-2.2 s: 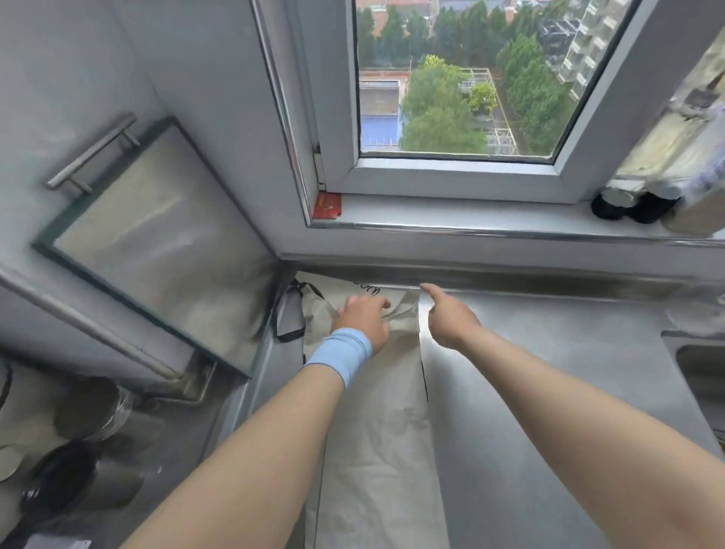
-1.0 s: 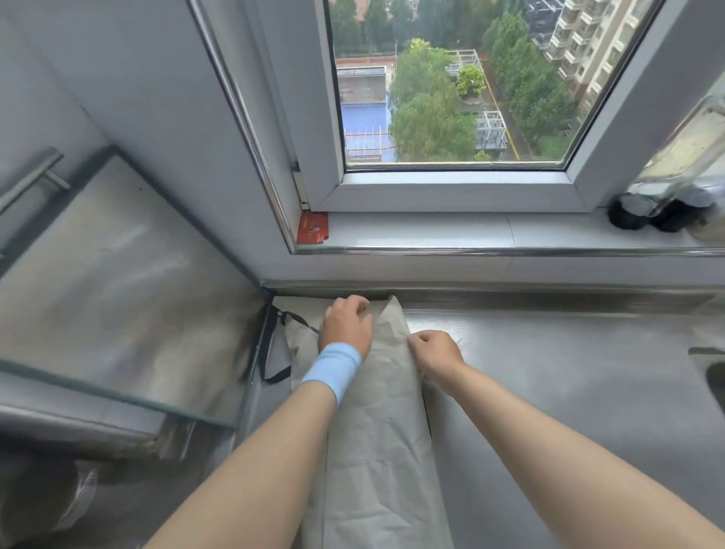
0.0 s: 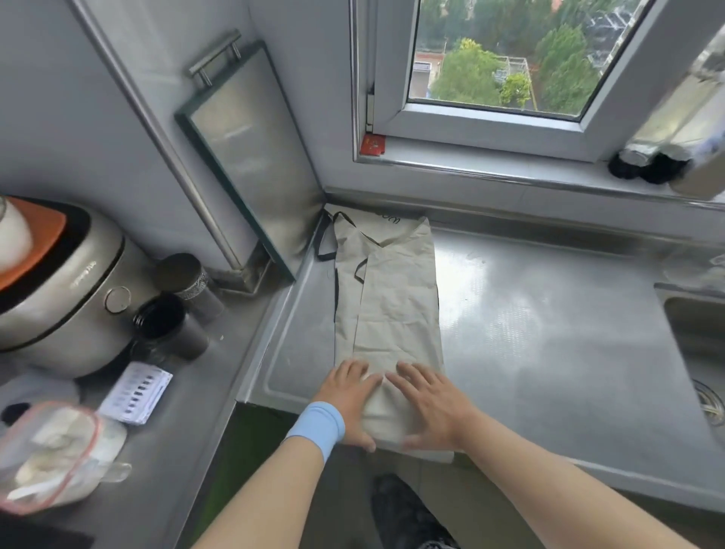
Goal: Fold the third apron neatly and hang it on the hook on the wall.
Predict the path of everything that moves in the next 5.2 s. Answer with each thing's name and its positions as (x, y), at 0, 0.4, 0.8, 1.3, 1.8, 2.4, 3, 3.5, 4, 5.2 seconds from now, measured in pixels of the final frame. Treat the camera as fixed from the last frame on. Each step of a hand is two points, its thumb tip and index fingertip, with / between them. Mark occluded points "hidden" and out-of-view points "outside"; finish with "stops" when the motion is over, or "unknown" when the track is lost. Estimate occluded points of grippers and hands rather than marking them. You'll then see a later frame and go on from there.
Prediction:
beige apron with black strap: (387, 328) (390, 330) (404, 327) (403, 323) (409, 310) (411, 320) (417, 330) (421, 327) (417, 328) (418, 303)
left hand: (372, 441)/(377, 377) (359, 420)/(368, 399) (381, 402)/(383, 369) (369, 332)/(370, 297) (393, 306)/(391, 288) (407, 384)/(413, 343) (400, 405)/(399, 358) (406, 338)/(404, 324) (372, 266)/(379, 257) (347, 251)/(349, 247)
right hand: (399, 439)/(389, 371) (416, 436)/(415, 417) (426, 370)/(435, 373) (432, 317)/(445, 301) (440, 292)/(446, 291) (444, 364)/(450, 359) (438, 408)/(448, 362) (439, 337)/(440, 343) (411, 272)/(408, 273) (395, 242)/(393, 246)

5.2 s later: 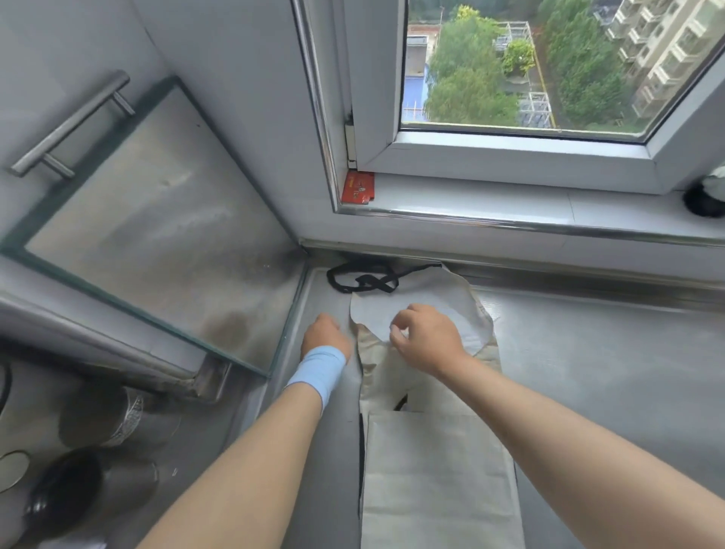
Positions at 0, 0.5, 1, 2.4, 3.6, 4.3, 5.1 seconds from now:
beige apron with black strap: (431, 413) (421, 405) (410, 417) (420, 430) (417, 509) (394, 421) (395, 397)
left hand: (333, 338)/(335, 327) (366, 373)/(355, 374) (354, 336)/(350, 340) (393, 468)/(400, 420) outside (343, 374)/(338, 376) (320, 294)/(322, 277)
right hand: (394, 327)/(393, 328) (373, 301)/(374, 306) (448, 317)/(439, 306) (476, 457)/(476, 409) outside (414, 350)/(419, 349) (408, 271)/(403, 274)

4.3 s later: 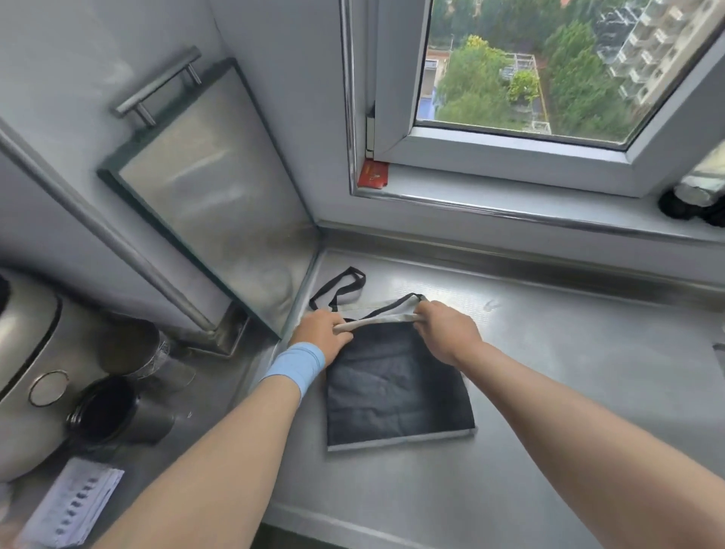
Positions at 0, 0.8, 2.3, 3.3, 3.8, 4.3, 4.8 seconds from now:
beige apron with black strap: (394, 379) (396, 359) (384, 354) (399, 392) (395, 369) (403, 367) (394, 367)
left hand: (351, 334)/(347, 336) (334, 264)/(336, 251) (366, 373)/(366, 341) (362, 408)/(362, 387) (363, 352)/(362, 333) (401, 368)/(401, 334) (371, 359)/(370, 326)
right hand: (416, 318)/(420, 318) (414, 249)/(410, 253) (410, 360)/(415, 329) (423, 412)/(439, 409) (415, 347)/(427, 345) (434, 346)/(430, 337) (415, 363)/(416, 330)

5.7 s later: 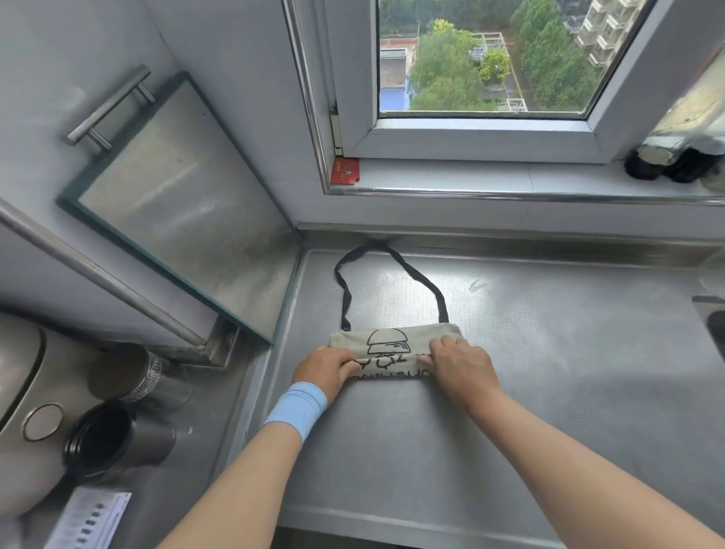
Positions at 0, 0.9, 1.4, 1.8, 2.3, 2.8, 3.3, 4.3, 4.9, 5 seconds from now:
beige apron with black strap: (393, 352) (391, 350) (388, 336) (389, 330) (396, 332) (390, 329) (375, 296) (371, 289) (332, 192) (295, 172)
left hand: (357, 361)/(356, 363) (371, 372)/(370, 335) (360, 349)/(357, 340) (355, 327)/(365, 313) (389, 352)/(391, 316) (364, 334)/(376, 329) (366, 341)/(375, 324) (408, 320)/(401, 298) (354, 182)/(354, 209) (321, 159)/(329, 187)
right hand: (419, 359)/(439, 362) (419, 350)/(419, 324) (419, 334)/(428, 337) (428, 320)/(422, 316) (413, 341)/(406, 316) (410, 333)/(414, 325) (418, 299)/(380, 260) (335, 259)/(345, 255) (327, 171)/(377, 132) (300, 255)/(352, 180)

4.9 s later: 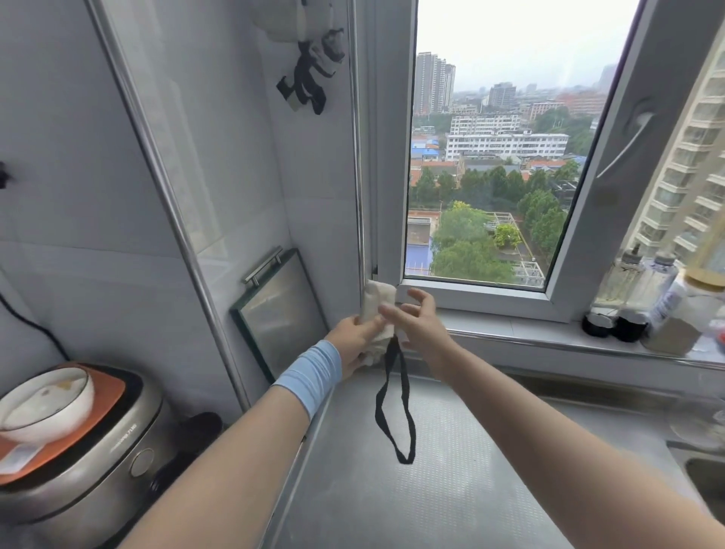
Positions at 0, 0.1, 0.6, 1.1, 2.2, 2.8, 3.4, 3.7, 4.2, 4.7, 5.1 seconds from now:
beige apron with black strap: (377, 319) (360, 308) (342, 314) (370, 408) (388, 449) (386, 469) (384, 478) stops
left hand: (389, 315)/(387, 329) (374, 303)/(374, 317) (347, 319)/(364, 316) (371, 427)/(367, 412) (389, 457)/(389, 452) (379, 469)/(387, 460) (381, 467)/(384, 470) (384, 468)/(384, 470) (383, 466)/(386, 464) (375, 463)/(379, 467) (386, 466)/(371, 449)
right hand: (378, 309)/(402, 293) (359, 347)/(388, 314) (398, 358)/(396, 362) (407, 322)/(406, 323) (402, 438)/(397, 446) (392, 456)/(388, 465) (393, 464)/(386, 465) (393, 464)/(388, 468) (390, 462)/(387, 470) (397, 465)/(382, 458) (385, 449)/(386, 456)

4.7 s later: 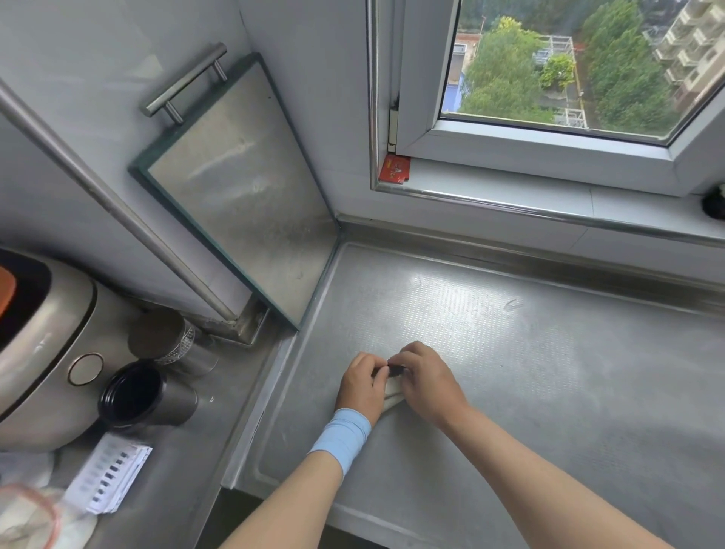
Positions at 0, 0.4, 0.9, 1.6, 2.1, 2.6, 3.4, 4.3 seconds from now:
beige apron with black strap: (392, 388) (388, 392) (390, 363) (329, 182) outside hidden hidden hidden
left hand: (380, 369)/(385, 373) (394, 375)/(376, 352) (387, 356)/(393, 342) (317, 104)/(322, 133) outside unknown
right hand: (408, 374)/(389, 364) (395, 357)/(394, 363) (386, 308)/(389, 327) (325, 97)/(333, 133) outside unknown

